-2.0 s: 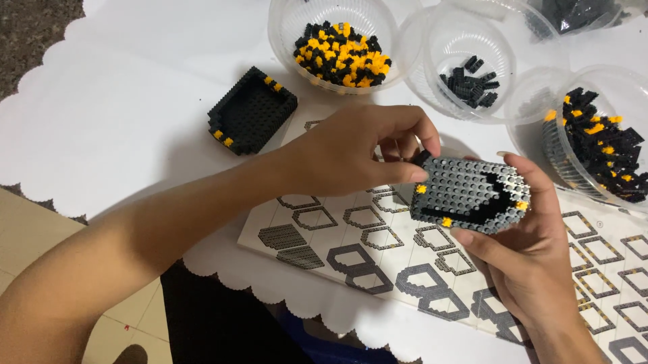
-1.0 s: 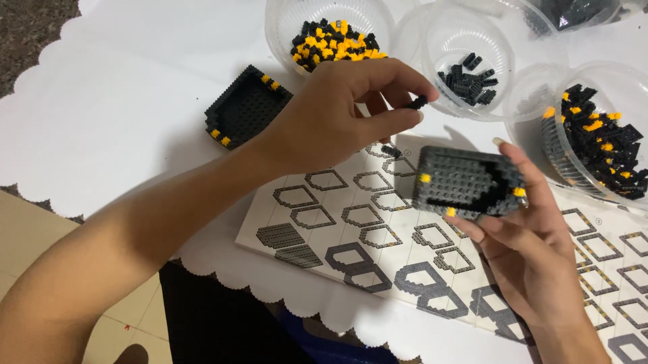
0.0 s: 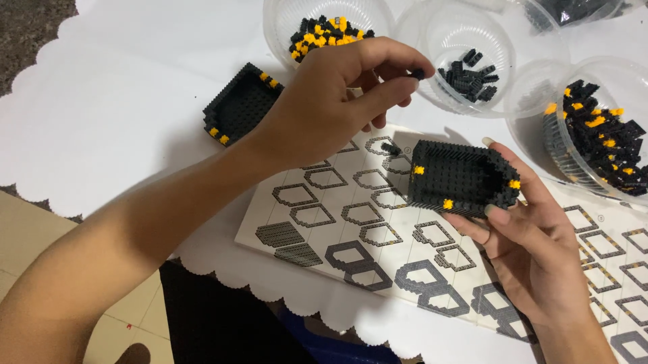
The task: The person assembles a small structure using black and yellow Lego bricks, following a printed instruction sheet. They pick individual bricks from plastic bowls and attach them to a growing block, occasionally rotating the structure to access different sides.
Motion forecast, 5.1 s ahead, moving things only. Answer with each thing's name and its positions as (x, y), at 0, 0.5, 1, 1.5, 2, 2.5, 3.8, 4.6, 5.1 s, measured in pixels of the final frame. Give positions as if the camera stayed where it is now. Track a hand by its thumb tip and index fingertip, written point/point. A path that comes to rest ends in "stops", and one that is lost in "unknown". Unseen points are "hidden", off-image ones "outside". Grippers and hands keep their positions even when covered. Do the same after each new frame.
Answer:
black and yellow brick structure with a pointed end: (464, 179) (462, 181) (460, 180) (465, 181) (465, 185) (470, 183) (495, 175) (480, 173) (471, 177)
small black brick: (417, 75) (424, 92) (428, 98) (425, 96) (426, 103) (422, 98) (418, 102) (422, 110) (424, 116)
left hand: (411, 84)/(430, 76) (420, 102)/(432, 84) (422, 103)/(432, 93) (421, 99)/(432, 90) (423, 106)/(434, 97) (419, 102)/(431, 91) (417, 108)/(426, 98) (419, 115)/(429, 106) (419, 121)/(426, 110)
right hand: (492, 213)/(493, 148) (492, 216)/(478, 189) (494, 220)/(489, 148) (499, 224)/(493, 157) (501, 229)/(495, 155) (498, 230)/(510, 151) (527, 221)/(537, 140) (516, 222)/(512, 147) (493, 223)/(507, 144)

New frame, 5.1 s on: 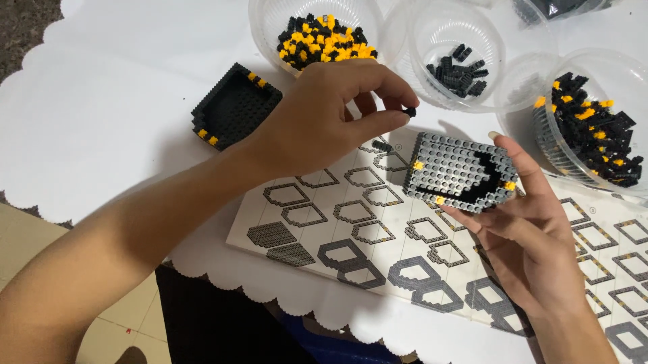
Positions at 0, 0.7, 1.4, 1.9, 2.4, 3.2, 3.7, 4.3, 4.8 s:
left hand: (405, 117)/(412, 107) (405, 124)/(413, 112) (401, 130)/(411, 109) (403, 124)/(413, 108) (406, 125)/(414, 109) stops

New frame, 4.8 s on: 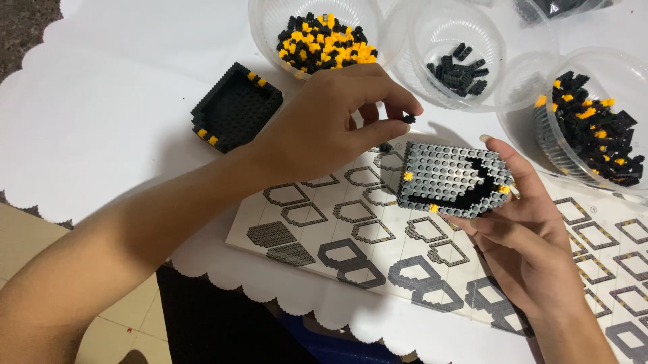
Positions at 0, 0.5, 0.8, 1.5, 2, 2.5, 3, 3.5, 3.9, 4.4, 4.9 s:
small black brick: (408, 119) (404, 121) (400, 124) (402, 118) (402, 117) (406, 104) (397, 98) (397, 100) (407, 103) (421, 141) (423, 129)
left hand: (407, 127)/(416, 114) (407, 131)/(413, 116) (403, 135)/(405, 120) (405, 125)/(405, 120) (406, 125)/(408, 117) (404, 105)/(424, 101) (408, 109)/(406, 88) (408, 113)/(405, 91) (412, 111)/(422, 98) (430, 153)/(444, 136) (427, 138)/(433, 124)
right hand: (477, 224)/(490, 144) (478, 225)/(494, 145) (480, 224)/(498, 141) (473, 222)/(496, 139) (468, 227)/(499, 140) (471, 225)/(504, 139) (470, 221)/(503, 137) (468, 223)/(503, 139) (466, 224)/(501, 141) (456, 221)/(497, 142) (458, 219)/(498, 141)

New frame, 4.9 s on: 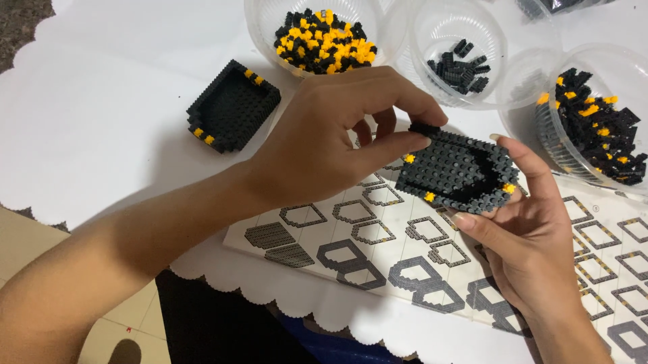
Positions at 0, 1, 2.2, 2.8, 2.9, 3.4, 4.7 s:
black and yellow brick structure with a pointed end: (458, 171) (463, 166) (436, 177) (440, 177) (441, 177) (441, 185) (440, 169)
small black brick: (424, 129) (427, 144) (409, 195) hidden hidden hidden hidden
left hand: (428, 139)/(435, 125) (430, 153)/(435, 139) (431, 221)/(423, 214) (432, 206)/(422, 215) (434, 207)/(424, 215) (433, 218)/(461, 169) (438, 198)/(450, 210)
right hand: (459, 221)/(500, 141) (461, 214)/(504, 138) (431, 232)/(461, 163) (438, 230)/(469, 161) (438, 230)/(469, 162) (462, 222)/(471, 158) (432, 223)/(473, 155)

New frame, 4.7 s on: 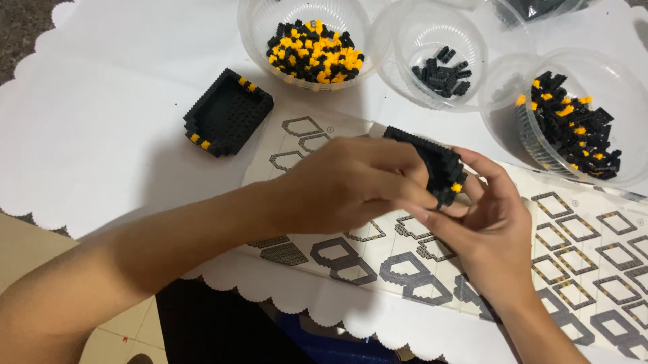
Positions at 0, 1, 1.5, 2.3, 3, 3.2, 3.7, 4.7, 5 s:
black and yellow brick structure with a pointed end: (423, 168) (492, 150) (483, 161) (477, 165) (526, 168) (509, 185) (491, 190) (524, 167) (537, 165)
small black brick: hidden (370, 71) hidden hidden hidden hidden hidden hidden (425, 161)
left hand: (419, 194)/(430, 204) (383, 79)/(378, 62) (380, 73)/(379, 64) (392, 77)/(405, 75) (458, 106)/(457, 92) (482, 126)/(484, 103) (482, 137)/(495, 127) (397, 158)/(418, 166) (422, 174)/(439, 157)
right hand: (418, 219)/(454, 154) (532, 179)/(510, 148) (527, 179)/(516, 175) (521, 182)/(499, 147) (578, 179)/(551, 124) (563, 192)/(528, 140) (541, 190)/(510, 152) (576, 166)/(586, 168) (593, 168)/(571, 143)

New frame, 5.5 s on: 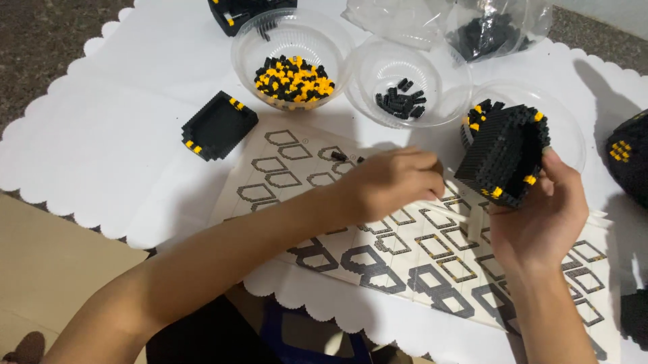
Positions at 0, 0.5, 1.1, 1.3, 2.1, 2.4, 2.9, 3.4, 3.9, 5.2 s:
black and yellow brick structure with a pointed end: (503, 156) (495, 157) (463, 164) (465, 163) (468, 164) (468, 165) (463, 164) (459, 165) (448, 169) (432, 176)
small black brick: (380, 156) (378, 144) (337, 148) (336, 150) (336, 154) (336, 154) (338, 152) (342, 150) hidden hidden
left hand: (433, 191)/(431, 196) (382, 153)/(389, 155) (329, 153)/(349, 153) (329, 152)/(352, 154) (326, 152)/(345, 154) (325, 153)/(345, 156) (327, 145)/(347, 157) (336, 155)/(352, 156) (346, 159)/(350, 152) (377, 146)/(390, 138)
right hand: (542, 155)/(531, 145) (532, 154)/(514, 127) (498, 162)/(507, 188) (501, 160)/(491, 143) (504, 161)/(489, 139) (505, 160)/(491, 138) (500, 163)/(497, 156) (492, 165)/(493, 170) (490, 178)/(485, 154) (457, 181)/(459, 150)

